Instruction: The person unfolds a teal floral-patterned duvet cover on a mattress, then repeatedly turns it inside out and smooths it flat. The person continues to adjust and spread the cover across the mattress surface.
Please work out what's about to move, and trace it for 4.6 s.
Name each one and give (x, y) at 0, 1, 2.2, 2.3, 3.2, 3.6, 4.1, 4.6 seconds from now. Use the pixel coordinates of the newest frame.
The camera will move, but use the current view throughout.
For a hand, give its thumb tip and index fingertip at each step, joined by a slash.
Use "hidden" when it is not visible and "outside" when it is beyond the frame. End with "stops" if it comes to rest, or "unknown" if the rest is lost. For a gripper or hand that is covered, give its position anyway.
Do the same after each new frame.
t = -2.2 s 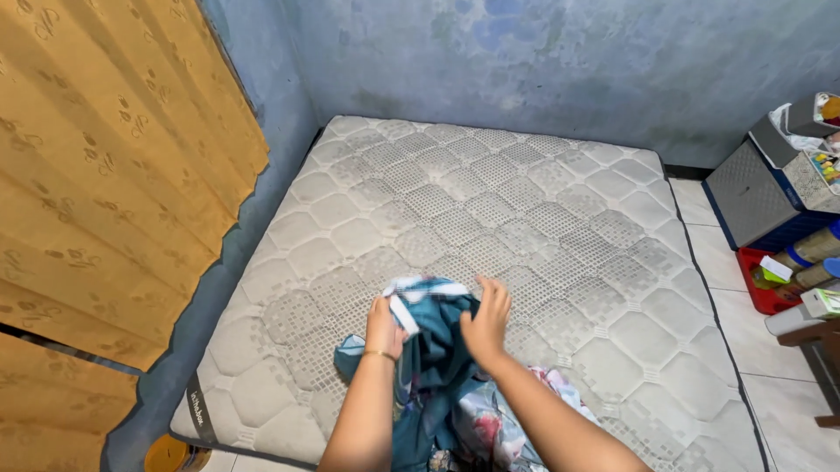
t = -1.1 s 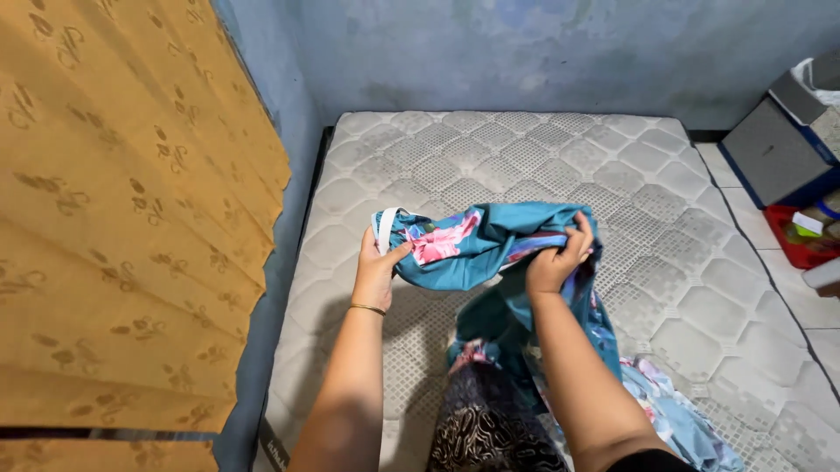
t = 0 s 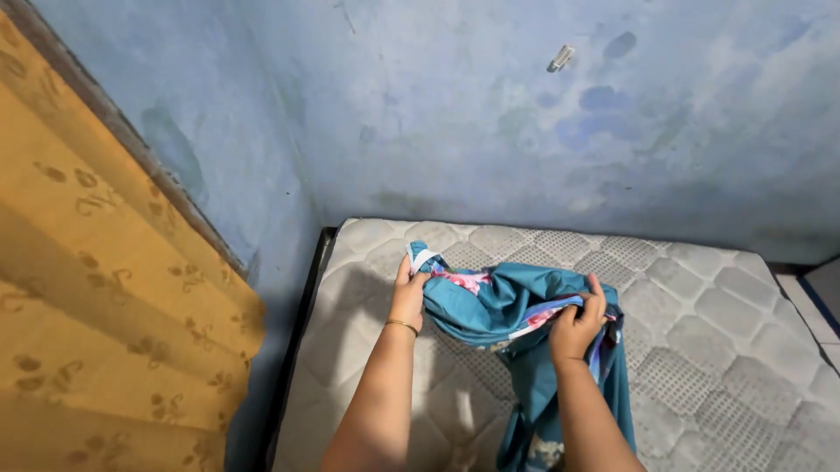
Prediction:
teal floral bed cover: (525, 328) (412, 300) (370, 293) (377, 292) (385, 303) (388, 310) (375, 303) (398, 307)
left hand: (432, 268)/(413, 245) (385, 244)/(383, 228) (331, 244)/(327, 244) (338, 263)/(333, 256) (300, 242)/(301, 245) (319, 282)/(327, 279) (329, 283)/(331, 283) (331, 287)/(331, 284)
right hand: (574, 304)/(574, 299) (413, 299)/(428, 261) (372, 268)/(376, 270) (395, 254)/(401, 256) (419, 264)/(415, 257) (428, 239)/(430, 241) (414, 278)/(421, 265) (463, 275)/(464, 274)

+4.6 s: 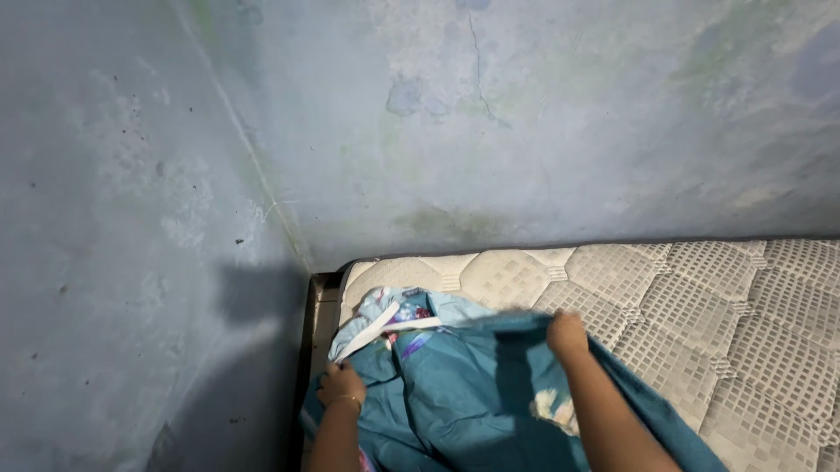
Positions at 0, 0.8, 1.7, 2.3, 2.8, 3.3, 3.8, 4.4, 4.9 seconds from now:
teal floral bed cover: (466, 393) (466, 360) (464, 354) (454, 336) (438, 332) (422, 327) (412, 316) (424, 318) (445, 322)
left hand: (348, 374)/(346, 364) (429, 428)/(413, 373) (388, 341)/(390, 345) (410, 333)/(402, 290) (413, 331)/(399, 290) (405, 332)/(391, 298) (385, 282)/(375, 276) (420, 318)/(393, 293) (420, 320)/(409, 287)
right hand: (560, 323)/(557, 319) (460, 358)/(483, 325) (460, 401)/(472, 345) (470, 345)/(473, 331) (433, 282)/(425, 262) (409, 279)/(416, 274) (408, 284)/(403, 262) (409, 284)/(397, 263) (419, 305)/(419, 278)

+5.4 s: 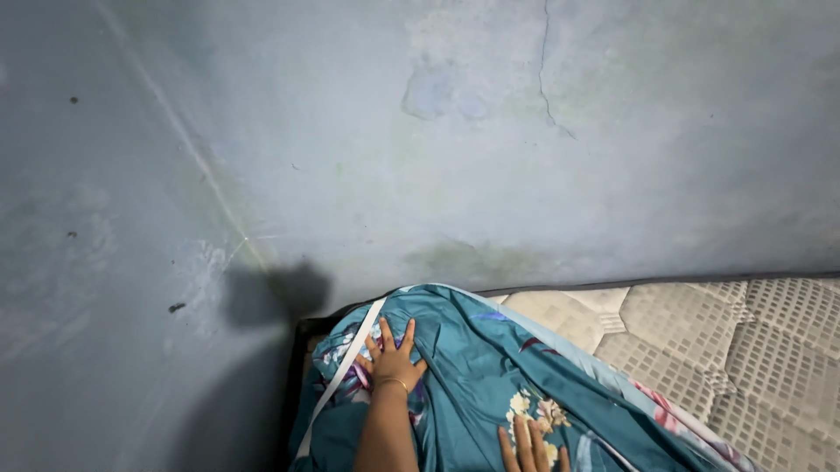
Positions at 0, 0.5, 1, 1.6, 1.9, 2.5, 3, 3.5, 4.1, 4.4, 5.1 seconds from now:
teal floral bed cover: (472, 387) (463, 391) (451, 378) (448, 371) (452, 370) (468, 381) (463, 371) (459, 367) (464, 373) (468, 367) (485, 367)
left hand: (427, 360)/(412, 320) (362, 358)/(367, 332) (325, 325)/(325, 326) (401, 323)/(374, 304) (435, 365)/(394, 328) (432, 380)/(396, 343) (435, 383)/(399, 347) (364, 360)/(367, 357) (320, 339)/(340, 355) (330, 371)/(330, 346) (346, 333)/(349, 336)
right hand: (509, 443)/(501, 423) (467, 405)/(473, 393) (460, 367)/(465, 359) (458, 355)/(458, 323) (459, 355)/(464, 332) (485, 310)/(489, 299) (461, 354)/(470, 321) (422, 381)/(427, 339) (431, 381)/(434, 343) (431, 380)/(433, 342) (439, 374)/(438, 338)

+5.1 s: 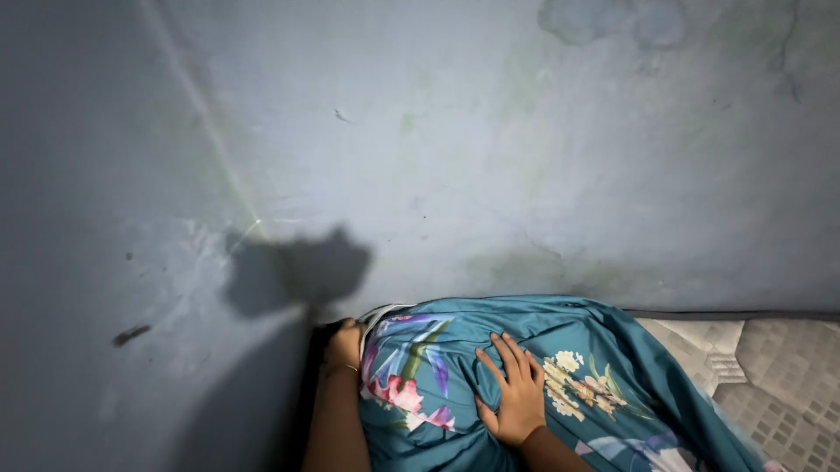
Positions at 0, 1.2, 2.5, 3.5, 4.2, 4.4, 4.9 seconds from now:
teal floral bed cover: (525, 387) (512, 400) (523, 402) (520, 409) (521, 421) (517, 423) (530, 446)
left hand: (362, 329)/(365, 332) (369, 365)/(375, 355) (367, 342)/(383, 342) (341, 390)/(365, 418) (477, 434)/(417, 385) (469, 435)/(412, 386) (470, 421)/(411, 367)
right hand: (474, 393)/(476, 349) (466, 339)/(458, 310) (469, 354)/(460, 311) (471, 359)/(463, 315) (459, 352)/(475, 309) (483, 411)/(511, 360) outside

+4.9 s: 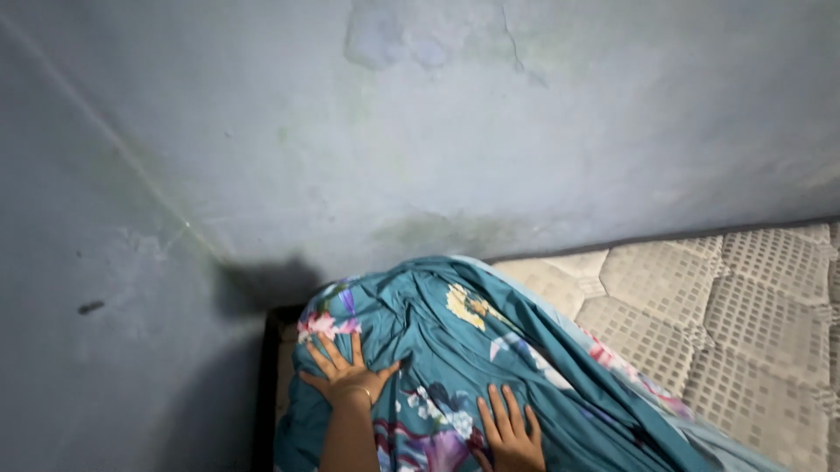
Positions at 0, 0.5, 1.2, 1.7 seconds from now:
teal floral bed cover: (453, 374) (456, 394) (471, 415) (498, 445)
left hand: (404, 363)/(352, 331) (464, 470)/(459, 447) outside/(439, 437) outside
right hand: (469, 437)/(479, 396) (467, 444)/(478, 398) outside/(478, 442) outside

